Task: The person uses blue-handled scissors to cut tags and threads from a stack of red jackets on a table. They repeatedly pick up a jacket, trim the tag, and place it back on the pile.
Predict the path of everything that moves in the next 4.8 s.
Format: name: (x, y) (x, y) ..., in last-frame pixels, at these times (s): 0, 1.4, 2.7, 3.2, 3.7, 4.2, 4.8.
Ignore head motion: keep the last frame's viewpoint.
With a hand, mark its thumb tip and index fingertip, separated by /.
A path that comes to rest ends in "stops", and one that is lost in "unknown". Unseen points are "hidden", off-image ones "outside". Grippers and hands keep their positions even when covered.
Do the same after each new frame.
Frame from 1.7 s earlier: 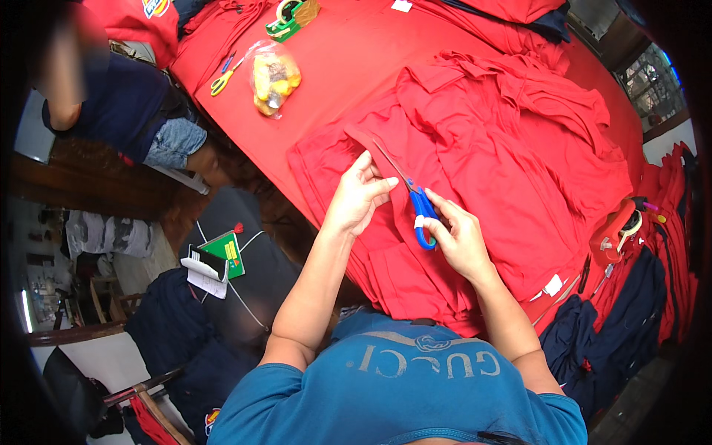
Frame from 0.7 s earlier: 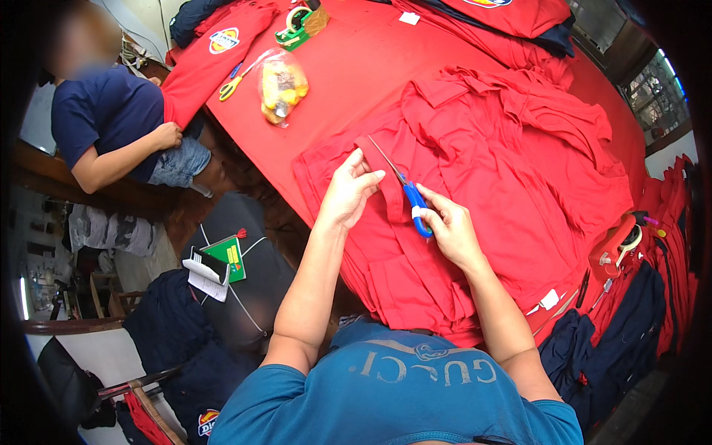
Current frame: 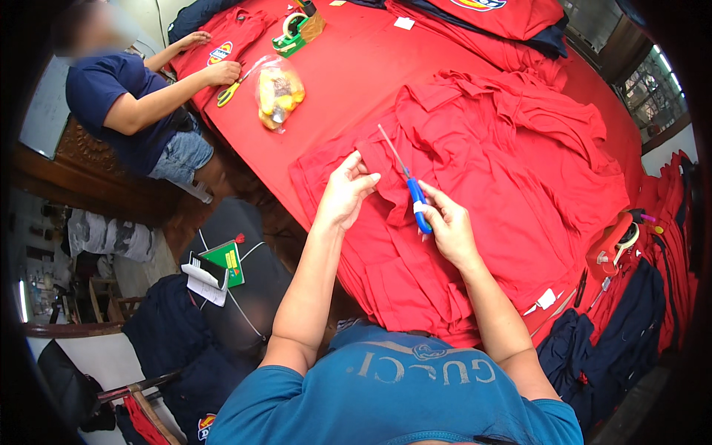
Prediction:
blue-handled scissors: (411, 184) (455, 292) (603, 264) (484, 314) (487, 332) (453, 344) (493, 357)
red jacket: (473, 198) (463, 207) (516, 187) stops
red jacket: hidden hidden (437, 246) (431, 221) (429, 246) (432, 240) (431, 236)
left hand: (378, 176)/(368, 154) (294, 138)/(295, 138) (402, 109)/(380, 93) (333, 101)/(319, 99) (354, 192)/(340, 186) (432, 329)/(421, 336) (450, 337)/(444, 336)
right hand: (423, 207)/(420, 186) (460, 320)/(466, 283) (593, 263)/(611, 256) (463, 345)/(474, 304) (479, 347)/(483, 321) (456, 367)/(454, 339) (489, 381)/(493, 351)

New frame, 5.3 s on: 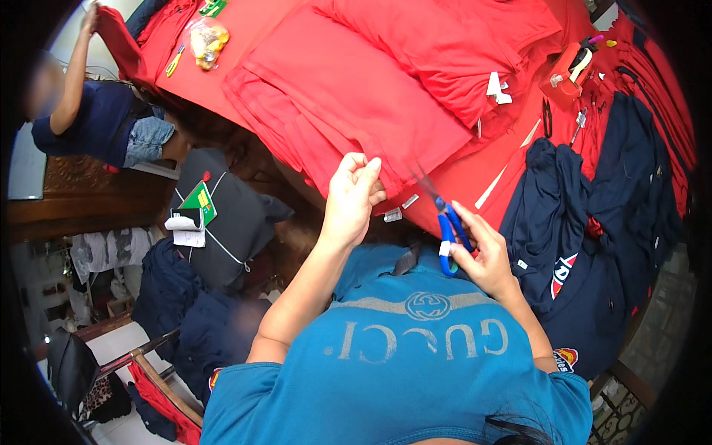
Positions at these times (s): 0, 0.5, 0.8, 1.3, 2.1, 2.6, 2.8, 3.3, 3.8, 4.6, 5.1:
blue-handled scissors: (443, 210) (432, 203) (434, 208) (433, 201) (427, 201) (419, 197) (418, 192) (399, 143) (376, 111) (321, 89) (317, 84)
red jacket: (362, 98) (360, 93) (360, 94) (360, 97) (360, 101) (356, 102) (357, 103) (352, 98) (350, 94) (351, 78) (350, 78)
left hand: (377, 164)/(369, 164) (392, 174)/(387, 156) (394, 174)/(388, 156) (393, 174)/(397, 160) (393, 176)/(392, 160) (384, 175)/(385, 154) (386, 178)/(384, 153) (370, 153)/(377, 149) (289, 85)/(292, 77) (290, 79)/(290, 74) (290, 78)/(290, 69)
right hand: (453, 246)/(456, 205) (442, 240)/(449, 202) (445, 243)/(447, 207) (443, 241)/(452, 201) (446, 235)/(443, 200) (435, 232)/(434, 196) (436, 224)/(432, 193) (403, 180)/(407, 139) (386, 144)/(387, 106) (339, 111)/(335, 84) (333, 102)/(331, 81)

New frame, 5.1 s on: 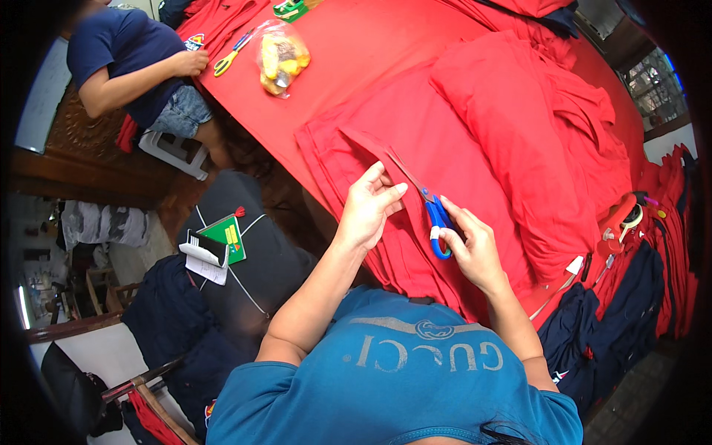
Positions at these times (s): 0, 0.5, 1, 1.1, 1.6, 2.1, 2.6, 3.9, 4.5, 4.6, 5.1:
blue-handled scissors: (428, 199) (419, 193) (420, 185) (421, 185) (414, 169) (408, 159) (402, 151) (411, 159) (486, 235) (489, 257) (460, 307)
red jacket: (443, 178) (443, 175) (442, 173) (443, 173) (443, 169) (444, 161) (446, 157) (449, 164) (434, 189) (430, 188) (445, 211)
left hand: (403, 183)/(402, 167) (391, 164)/(389, 152) (391, 161)/(388, 143) (385, 152)/(384, 138) (378, 141)/(377, 129) (378, 136)/(377, 123) (374, 129)/(373, 117) (379, 138)/(375, 112) (378, 154)/(378, 145) (361, 153)/(356, 151) (348, 273)/(347, 280)
right hand: (442, 231)/(444, 201) (433, 224)/(435, 192) (434, 215)/(434, 187) (434, 216)/(434, 191) (433, 198)/(428, 173) (427, 189)/(424, 162) (421, 180)/(418, 152) (428, 187)/(419, 166) (481, 273)/(492, 232) (486, 295)/(498, 255) (472, 323)/(474, 303)

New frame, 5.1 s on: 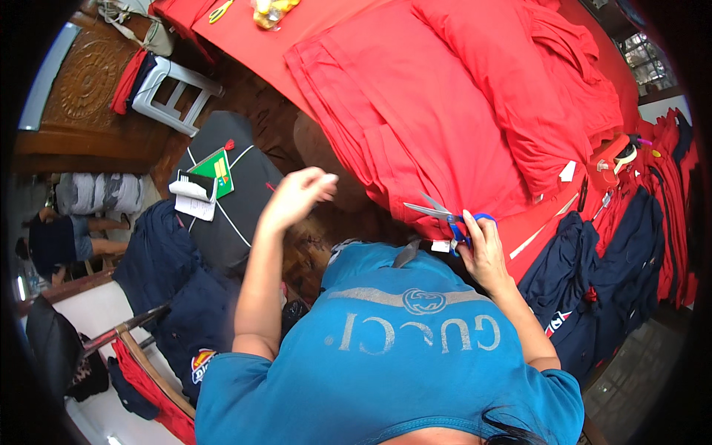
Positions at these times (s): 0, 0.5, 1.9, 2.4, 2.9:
blue-handled scissors: (451, 219) (485, 179) (477, 250) (467, 284) (472, 282)
red jacket: (428, 117) (434, 130) (546, 134) stops
red jacket: hidden hidden (431, 169) (452, 166) (458, 169)
left hand: (332, 177)/(331, 189) (407, 222)/(395, 224) (414, 229)/(400, 238) (445, 254)/(453, 225) (456, 259)/(465, 245)
right hand: (465, 241)/(465, 210) (492, 204)/(481, 178) (469, 286)/(482, 252) (463, 316)/(482, 286) (467, 314)/(487, 286)

